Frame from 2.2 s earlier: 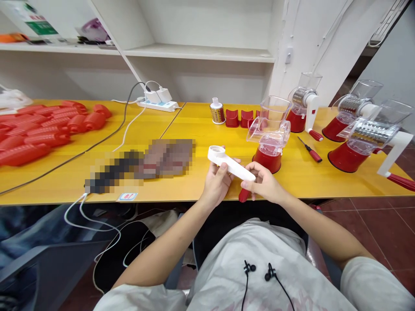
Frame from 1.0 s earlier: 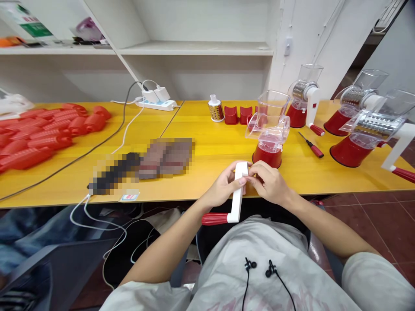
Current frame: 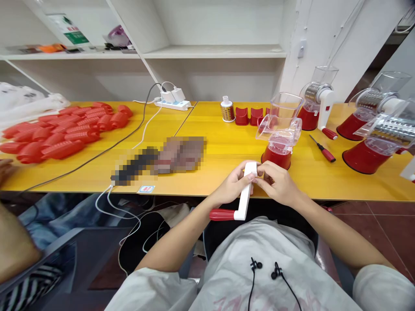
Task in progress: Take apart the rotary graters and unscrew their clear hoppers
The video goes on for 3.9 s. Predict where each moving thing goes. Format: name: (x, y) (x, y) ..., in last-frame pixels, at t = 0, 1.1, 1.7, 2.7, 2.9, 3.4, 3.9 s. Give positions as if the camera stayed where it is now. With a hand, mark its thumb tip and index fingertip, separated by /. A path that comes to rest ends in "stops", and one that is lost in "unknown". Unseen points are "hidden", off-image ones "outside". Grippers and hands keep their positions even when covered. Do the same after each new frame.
white crank with red grip: (245, 195) (246, 193) (247, 194) (254, 193) (253, 192) (254, 193) (248, 188)
left hand: (259, 173)/(261, 167) (256, 170)/(259, 168) (257, 167)/(261, 163) (267, 169)/(261, 166) (267, 169)/(261, 166) (267, 168)/(262, 167) (258, 160)/(257, 164)
right hand: (253, 178)/(256, 180) (258, 176)/(260, 180) (257, 176)/(259, 175) (260, 175)/(260, 172) (260, 175)/(265, 176) (260, 174)/(267, 175) (265, 169)/(281, 173)

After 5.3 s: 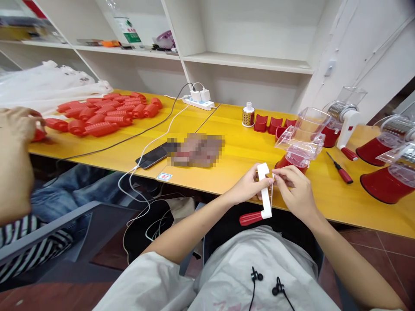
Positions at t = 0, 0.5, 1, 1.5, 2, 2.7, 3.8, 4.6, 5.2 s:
white crank with red grip: (265, 195) (259, 182) (261, 180) (266, 179) (265, 178) (342, 162) (342, 172) stops
red grater base: (290, 166) (290, 166) (290, 166) (290, 166) (290, 166) (290, 166) (290, 166) (289, 172) (288, 176)
left hand: (281, 181)/(265, 174) (265, 164)/(254, 161) (265, 167)/(255, 160) (267, 171)/(254, 162) (267, 176)/(255, 162) (275, 185)/(269, 164) (278, 191)/(274, 171) unknown
right hand: (275, 176)/(268, 173) (264, 185)/(260, 175) (262, 189)/(261, 181) (273, 182)/(271, 176) (268, 185)/(265, 180) (349, 162)/(346, 160) (339, 155)/(339, 148) (290, 160)/(311, 138) (285, 162)/(309, 142)

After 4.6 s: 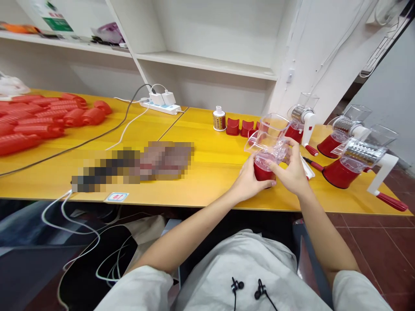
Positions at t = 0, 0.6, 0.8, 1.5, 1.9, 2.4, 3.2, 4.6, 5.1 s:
clear plastic hopper: (269, 141) (268, 145) (268, 147) (266, 150) (295, 138) (312, 140) (283, 173) (281, 156) (289, 154)
red grater base: (262, 174) (262, 177) (262, 179) (263, 182) (263, 176) (252, 163) (180, 117) stops
right hand: (262, 162)/(279, 139) (257, 164)/(277, 144) (258, 164)/(277, 146) (271, 164)/(271, 138) (303, 143)/(300, 127) (335, 133)/(315, 133) (287, 158)/(277, 159) (274, 166)/(283, 135) (284, 162)/(301, 130)

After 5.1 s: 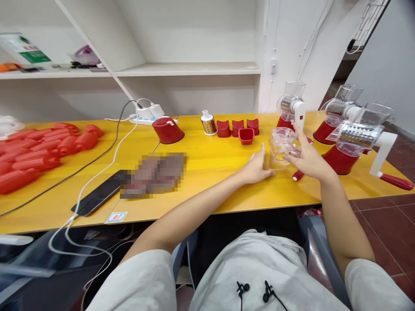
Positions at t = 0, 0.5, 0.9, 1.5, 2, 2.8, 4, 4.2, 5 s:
white crank with red grip: (300, 117) (300, 117) (300, 117) (300, 117) (302, 115) (304, 98) (249, 165) (248, 171) (251, 178)
clear plastic hopper: (291, 97) (291, 97) (291, 97) (291, 97) (291, 97) (295, 72) (217, 136) (216, 141) (214, 143)
red grater base: (284, 124) (284, 124) (284, 124) (284, 124) (285, 123) (286, 110) (223, 179) (224, 180) (235, 175)
metal grating drum: (287, 104) (287, 104) (287, 104) (287, 104) (288, 103) (292, 79) (217, 145) (215, 151) (213, 151)
left hand: (277, 175)/(267, 143) (217, 204)/(221, 191) (218, 205)/(221, 197) (217, 203)/(218, 194) (215, 202)/(217, 195) (215, 201)/(216, 195) (221, 161)/(214, 152) (217, 165)/(214, 156) (216, 166)/(213, 154)
right hand: (279, 157)/(292, 121) (296, 176)/(296, 133) (273, 215)/(262, 193) (327, 126)/(331, 110) (292, 116)/(305, 105) (297, 94)/(304, 90) (236, 168)/(241, 153) (231, 172)/(241, 160) (246, 176)/(239, 181)

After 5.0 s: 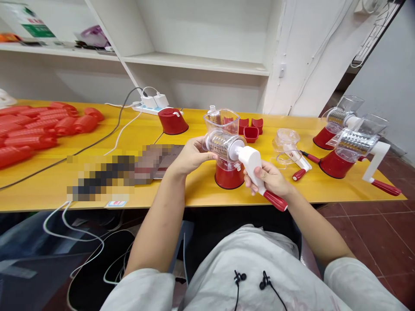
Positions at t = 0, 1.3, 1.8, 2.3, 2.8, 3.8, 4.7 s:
white crank with red grip: (256, 173) (280, 167) (278, 168) (279, 167) (278, 164) (244, 209) (250, 232)
clear plastic hopper: (224, 136) (238, 135) stops
metal grating drum: (222, 144) (212, 142) (199, 152) (207, 125) (213, 127) stops
white crank cover strip: hidden hidden hidden hidden hidden (248, 221) (255, 229)
left hand: (223, 159)/(218, 148) (204, 137)/(205, 132) (201, 166)/(202, 152) (222, 132)/(206, 120) (188, 112)/(175, 106) (237, 201)/(255, 186) (259, 210)/(254, 213)
right hand: (254, 169)/(244, 175) (271, 163)/(270, 165) (270, 164)/(270, 166) (270, 163)/(269, 164) (274, 161)/(266, 164) (245, 234)/(236, 235) (254, 212)/(259, 214)

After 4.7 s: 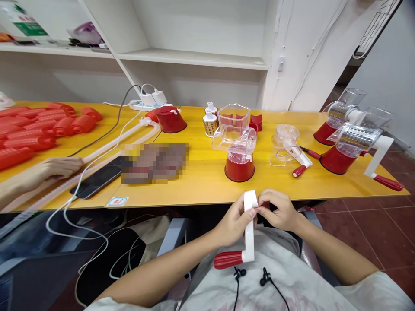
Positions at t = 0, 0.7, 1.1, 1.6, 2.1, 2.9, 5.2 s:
white crank with red grip: (250, 229) (248, 236) (251, 233) (247, 226) (248, 226) (247, 224) (236, 205)
white crank cover strip: (254, 226) (251, 240) (254, 235) (251, 229) (252, 228) (251, 226) (315, 165)
left hand: (258, 207)/(254, 210) (251, 211)/(253, 207) (253, 210)/(253, 205) (251, 207)/(250, 205) (252, 203)/(251, 203) (250, 200)/(249, 203) (231, 190)/(233, 186)
right hand: (253, 209)/(259, 211) (253, 215)/(253, 217) (252, 213)/(257, 212) (254, 207)/(255, 212) (249, 208)/(254, 208) (250, 204)/(251, 207) (311, 138)/(305, 138)

